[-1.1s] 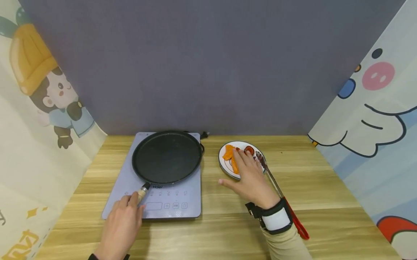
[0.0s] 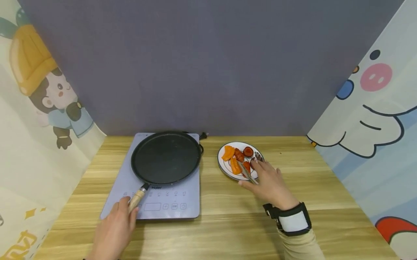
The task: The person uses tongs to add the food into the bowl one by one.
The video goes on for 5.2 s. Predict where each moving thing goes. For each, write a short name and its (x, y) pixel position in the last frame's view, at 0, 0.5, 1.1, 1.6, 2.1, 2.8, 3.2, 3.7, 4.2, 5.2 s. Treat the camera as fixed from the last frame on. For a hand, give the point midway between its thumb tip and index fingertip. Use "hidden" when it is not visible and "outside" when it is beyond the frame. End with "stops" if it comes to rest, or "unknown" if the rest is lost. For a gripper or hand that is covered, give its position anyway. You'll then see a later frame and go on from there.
metal tongs with red handles: (257, 181) (257, 181) (257, 181) (274, 192) (274, 192) (273, 193) (272, 193) (272, 183) (269, 179) (264, 176)
right hand: (248, 172) (262, 175) (272, 185) (275, 198) (273, 198) (272, 198) (273, 197) (272, 184) (267, 179) (263, 176)

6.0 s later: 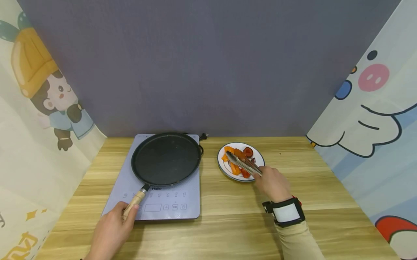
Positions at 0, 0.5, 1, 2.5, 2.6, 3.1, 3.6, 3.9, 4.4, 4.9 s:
metal tongs with red handles: (261, 175) (261, 174) (260, 173) (255, 170) (254, 170) (255, 170) (260, 168) (260, 168) (256, 165) (245, 163)
orange pumpkin slice: (227, 153) (227, 153) (227, 153) (225, 150) (225, 150) (225, 148) (230, 144) (230, 144) (222, 136) (210, 134)
right hand: (259, 174) (257, 173) (258, 176) (253, 169) (253, 169) (253, 169) (259, 167) (259, 167) (254, 164) (242, 160)

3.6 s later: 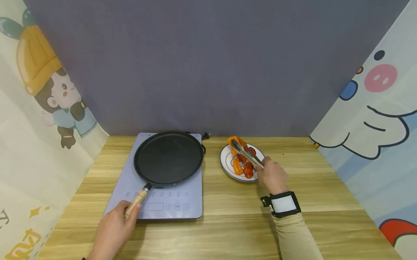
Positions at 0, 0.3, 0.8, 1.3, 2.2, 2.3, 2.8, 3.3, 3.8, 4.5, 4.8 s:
metal tongs with red handles: (263, 168) (263, 168) (259, 165) (248, 163) (226, 158) (224, 158) (217, 157) (209, 156) (206, 156) (200, 157) (199, 158)
orange pumpkin slice: (233, 144) (233, 144) (225, 136) (213, 134) (191, 130) (188, 131) (180, 131) (172, 132) (168, 132) (165, 138) (165, 141)
right hand: (262, 168) (262, 168) (257, 164) (245, 160) (223, 157) (221, 157) (212, 156) (205, 154) (201, 154) (197, 156) (195, 157)

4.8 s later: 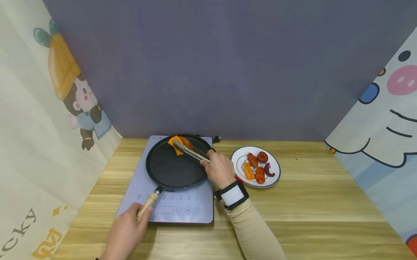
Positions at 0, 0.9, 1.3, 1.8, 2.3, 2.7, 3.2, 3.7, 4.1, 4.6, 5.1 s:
metal tongs with red handles: (210, 162) (210, 164) (213, 166) (211, 165) (211, 165) (211, 165) (211, 165) (214, 163) (217, 163) (222, 162) (232, 165)
right hand: (206, 160) (208, 163) (211, 165) (208, 164) (208, 164) (208, 165) (209, 165) (211, 163) (213, 163) (220, 163) (230, 168)

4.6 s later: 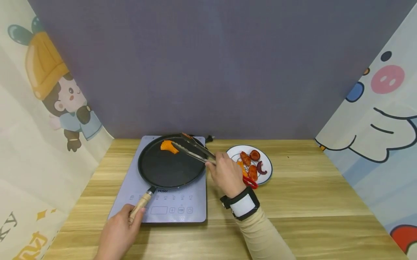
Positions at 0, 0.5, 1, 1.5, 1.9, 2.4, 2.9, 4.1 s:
metal tongs with red handles: (215, 161) (225, 164) (240, 165) (258, 165) (269, 168) (275, 171) stops
right hand: (212, 162) (222, 167) (235, 162) (252, 161) (264, 167) (270, 171) stops

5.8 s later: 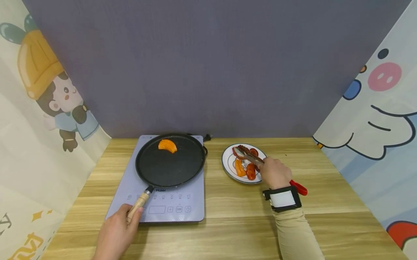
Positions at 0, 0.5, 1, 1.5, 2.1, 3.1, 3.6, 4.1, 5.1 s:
metal tongs with red handles: (267, 168) (267, 169) (268, 169) (268, 169) (268, 171) (267, 168) (266, 166) (260, 163) (244, 164)
reddish-brown chicken wing: (238, 153) (239, 152) (239, 152) (240, 152) (243, 152) (242, 150) (240, 144) (231, 139) (212, 139)
right hand: (265, 170) (265, 172) (265, 172) (264, 171) (265, 172) (263, 170) (261, 165) (255, 159) (237, 163)

